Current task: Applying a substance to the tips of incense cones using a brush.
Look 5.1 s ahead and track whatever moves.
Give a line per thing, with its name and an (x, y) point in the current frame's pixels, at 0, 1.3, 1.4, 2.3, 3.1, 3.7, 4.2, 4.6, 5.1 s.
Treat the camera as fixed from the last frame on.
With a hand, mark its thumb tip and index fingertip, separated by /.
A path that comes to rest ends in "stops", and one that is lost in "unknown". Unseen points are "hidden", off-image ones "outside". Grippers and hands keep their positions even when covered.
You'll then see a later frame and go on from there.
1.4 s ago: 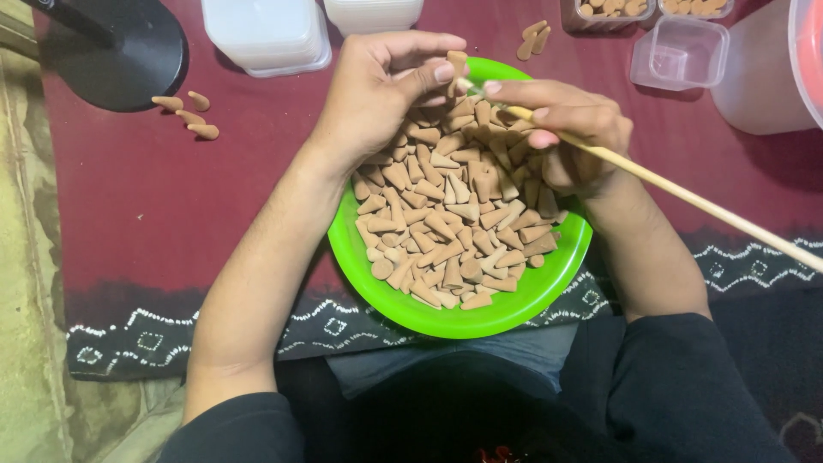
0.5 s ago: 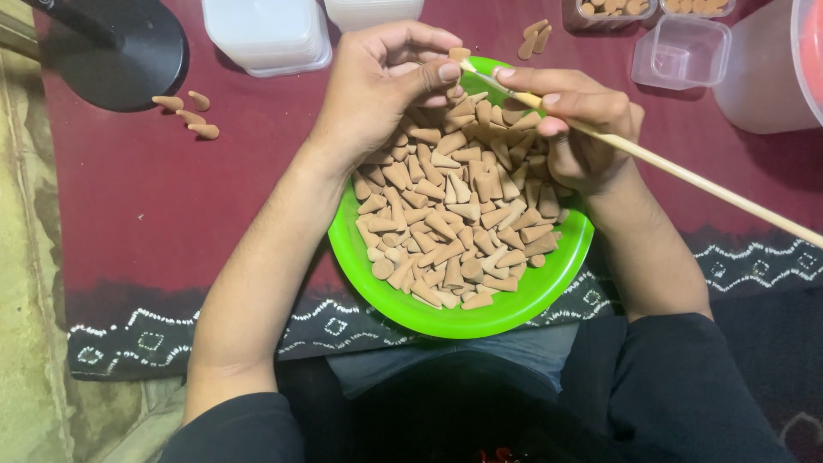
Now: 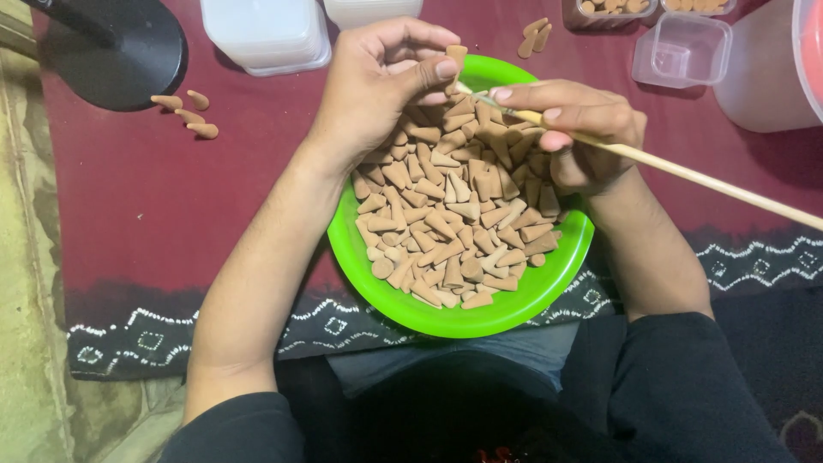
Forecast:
long wooden paintbrush: (649, 159) (646, 139) (651, 139) (641, 165) (641, 166) (658, 152) (636, 164) (640, 154) (640, 128)
left hand: (461, 65)/(458, 42) (461, 67)/(455, 47) (462, 68)/(457, 47) (464, 77)/(461, 41) (466, 76)/(453, 52) (461, 73)/(454, 45) (449, 57)/(462, 29) stops
right hand: (552, 148)/(550, 122) (528, 132)/(517, 116) (557, 124)/(544, 113) (546, 126)/(534, 105) (542, 131)/(533, 115) (575, 130)/(566, 111) (530, 120)/(521, 111) (548, 115)/(537, 102) (538, 112)/(527, 106)

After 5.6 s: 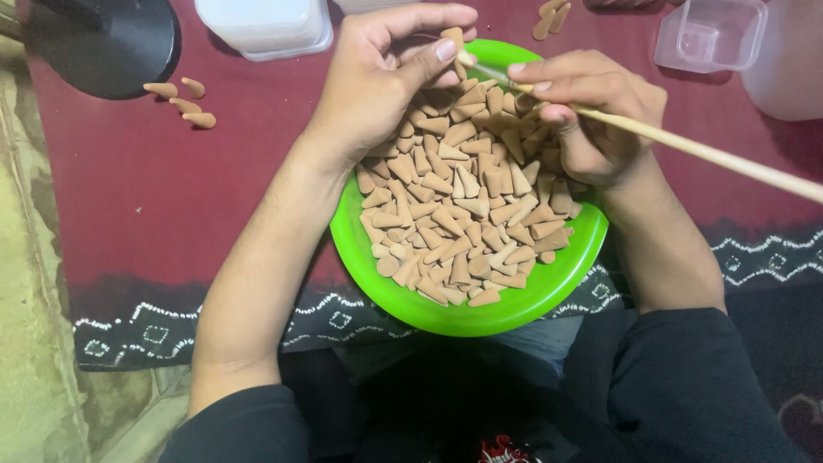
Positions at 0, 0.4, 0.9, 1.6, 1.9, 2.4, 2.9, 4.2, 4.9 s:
long wooden paintbrush: (658, 134) (659, 142) (663, 131) (664, 135) (662, 127) (673, 109) (666, 123) (682, 109) (673, 123)
left hand: (465, 49)/(472, 13) (456, 45)/(474, 10) (457, 40)/(472, 8) (462, 55)/(476, 19) (464, 51)/(475, 23) (464, 57)/(480, 28) (463, 62)/(482, 27) (472, 64)/(473, 33) (481, 70)/(459, 34)
right hand: (549, 103)/(538, 90) (551, 96)/(536, 83) (550, 92)/(534, 85) (567, 119)/(557, 106) (559, 105)/(544, 98) (586, 99)/(565, 95) (572, 93)/(551, 83) (611, 101)/(585, 98) (579, 111)/(557, 101)

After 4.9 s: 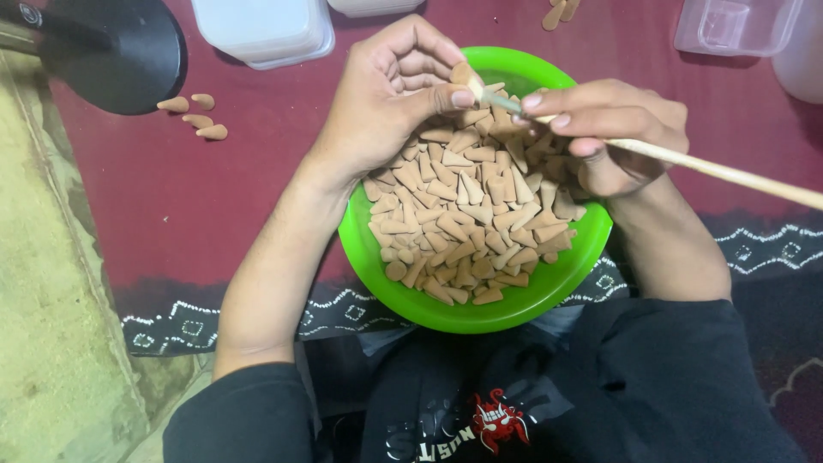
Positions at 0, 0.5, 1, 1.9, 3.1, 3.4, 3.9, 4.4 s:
long wooden paintbrush: (669, 156) (674, 161) (686, 142) (676, 167) (669, 156) (671, 156) (688, 136) (711, 132)
left hand: (479, 100)/(458, 62) (480, 105)/(455, 68) (479, 91)/(484, 65) (480, 94)/(487, 70) (478, 107)/(483, 47) (473, 94)/(484, 54) stops
right hand: (576, 140)/(556, 125) (594, 154)/(575, 137) (605, 142)/(579, 135) (596, 158)/(569, 140) (586, 134)/(561, 118) (594, 131)/(568, 117) (611, 129)/(586, 122) (602, 123)/(577, 118)

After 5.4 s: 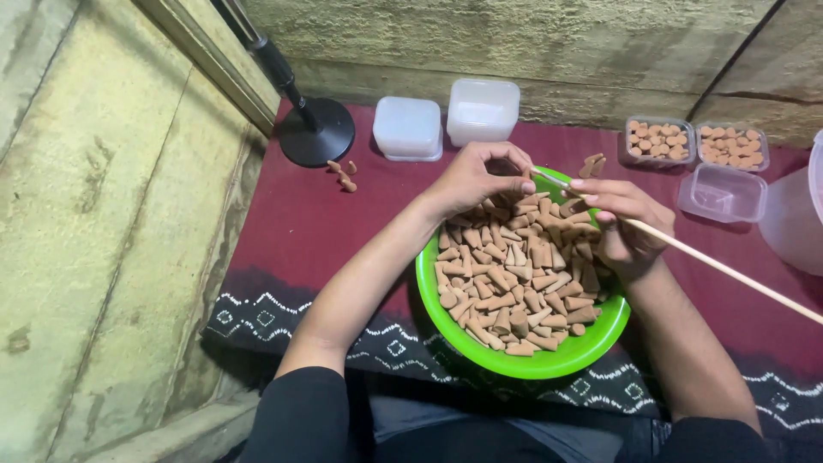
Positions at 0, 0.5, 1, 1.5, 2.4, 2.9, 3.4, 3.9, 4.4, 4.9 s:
long wooden paintbrush: (669, 239) (694, 218) (688, 211) (673, 197) (667, 219) (657, 214) (665, 213) (666, 209) (653, 219) (659, 207)
tan incense cone: (527, 176) (520, 176) (527, 175) (530, 172) (526, 173) (524, 167) (534, 166) (528, 172) (524, 168) (532, 159)
left hand: (533, 190)/(529, 177) (527, 181)/(540, 164) (535, 181)/(536, 156) (529, 178)/(536, 156) (526, 171)/(530, 158) (519, 167)/(529, 156) (532, 171)/(540, 158) (528, 171)/(538, 157) (530, 167)/(528, 157) (528, 175)/(541, 136)
right hand: (600, 211)/(587, 201) (600, 204)/(587, 197) (612, 197)/(594, 188) (588, 181)/(592, 179) (588, 190)/(596, 187) (569, 192)/(580, 192) (599, 194)/(599, 192) (594, 186)/(587, 183) (583, 191)/(575, 184) (579, 189)/(572, 183)

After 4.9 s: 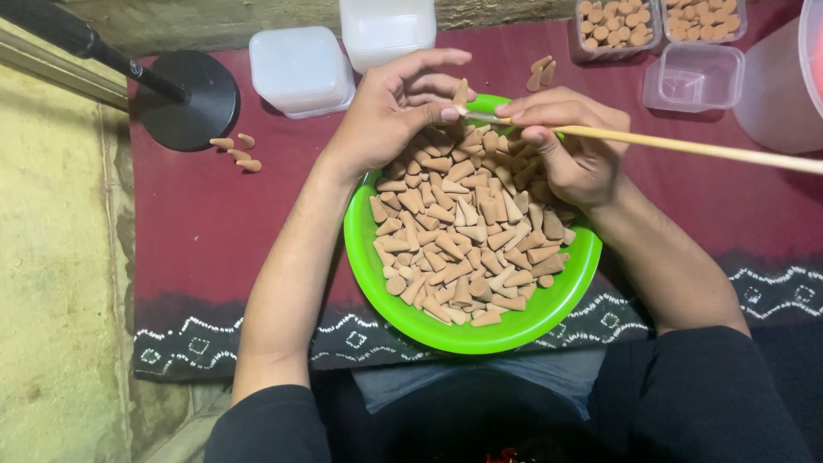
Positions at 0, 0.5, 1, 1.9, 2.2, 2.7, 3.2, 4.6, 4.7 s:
long wooden paintbrush: (630, 138) (631, 145) (621, 130) (630, 167) (635, 161) (626, 165) (610, 195) (620, 174) (623, 160)
tan incense cone: (462, 94) (458, 95) (456, 97) (455, 94) (459, 95) (457, 100) (446, 105) (444, 141) (445, 143)
left hand: (461, 117)/(468, 58) (457, 108)/(466, 77) (454, 106)/(466, 79) (461, 113)/(468, 79) (463, 115)/(471, 81) (464, 111)/(477, 92) (438, 80)/(454, 126) (466, 98)/(431, 141) (466, 95)/(429, 137)
right hand: (525, 130)/(517, 121) (541, 130)/(529, 120) (527, 127)/(518, 124) (539, 130)/(526, 125) (540, 119)/(533, 112) (514, 141)/(524, 130) (507, 143)/(530, 152) (514, 152)/(529, 169) (534, 124)/(532, 138)

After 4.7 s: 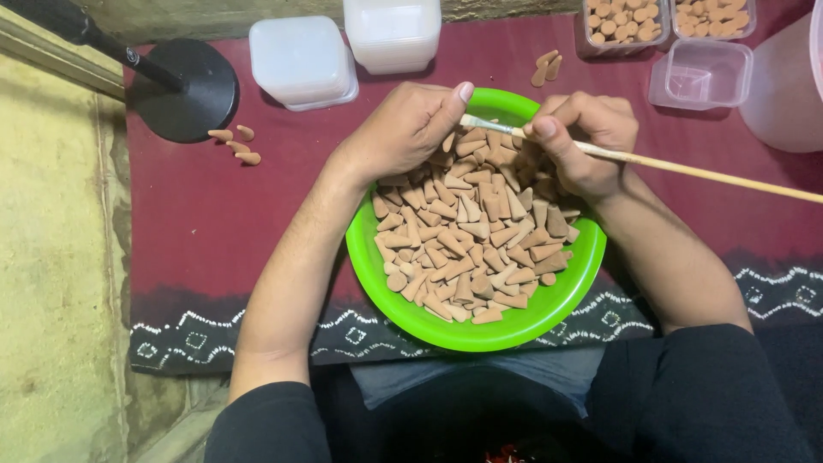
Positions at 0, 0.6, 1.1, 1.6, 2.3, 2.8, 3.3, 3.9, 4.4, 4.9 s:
long wooden paintbrush: (630, 157) (631, 162) (624, 177) (626, 166) (623, 165) (629, 158) (635, 207) (628, 325) (637, 270) (601, 257)
tan incense cone: (449, 138) (449, 133) (448, 131) (447, 130) (465, 114) (344, 88) (219, 201) (252, 202) (275, 212) (275, 212)
left hand: (471, 89)/(432, 131) (467, 84)/(432, 135) (464, 83)/(438, 141) (465, 82)/(438, 138) (472, 94)/(471, 121) (368, 94)/(347, 87) (222, 194)/(221, 194) (257, 207)/(245, 198) (390, 298)/(373, 263) (385, 297)/(382, 252)
right hand: (540, 120)/(536, 134) (531, 125)/(542, 138) (511, 163)/(530, 169) (516, 143)/(531, 156) (538, 138)/(545, 156) (543, 122)/(547, 140) (537, 142)/(538, 153) (605, 280)/(605, 265) (641, 241)/(631, 213) (638, 235)/(634, 195)

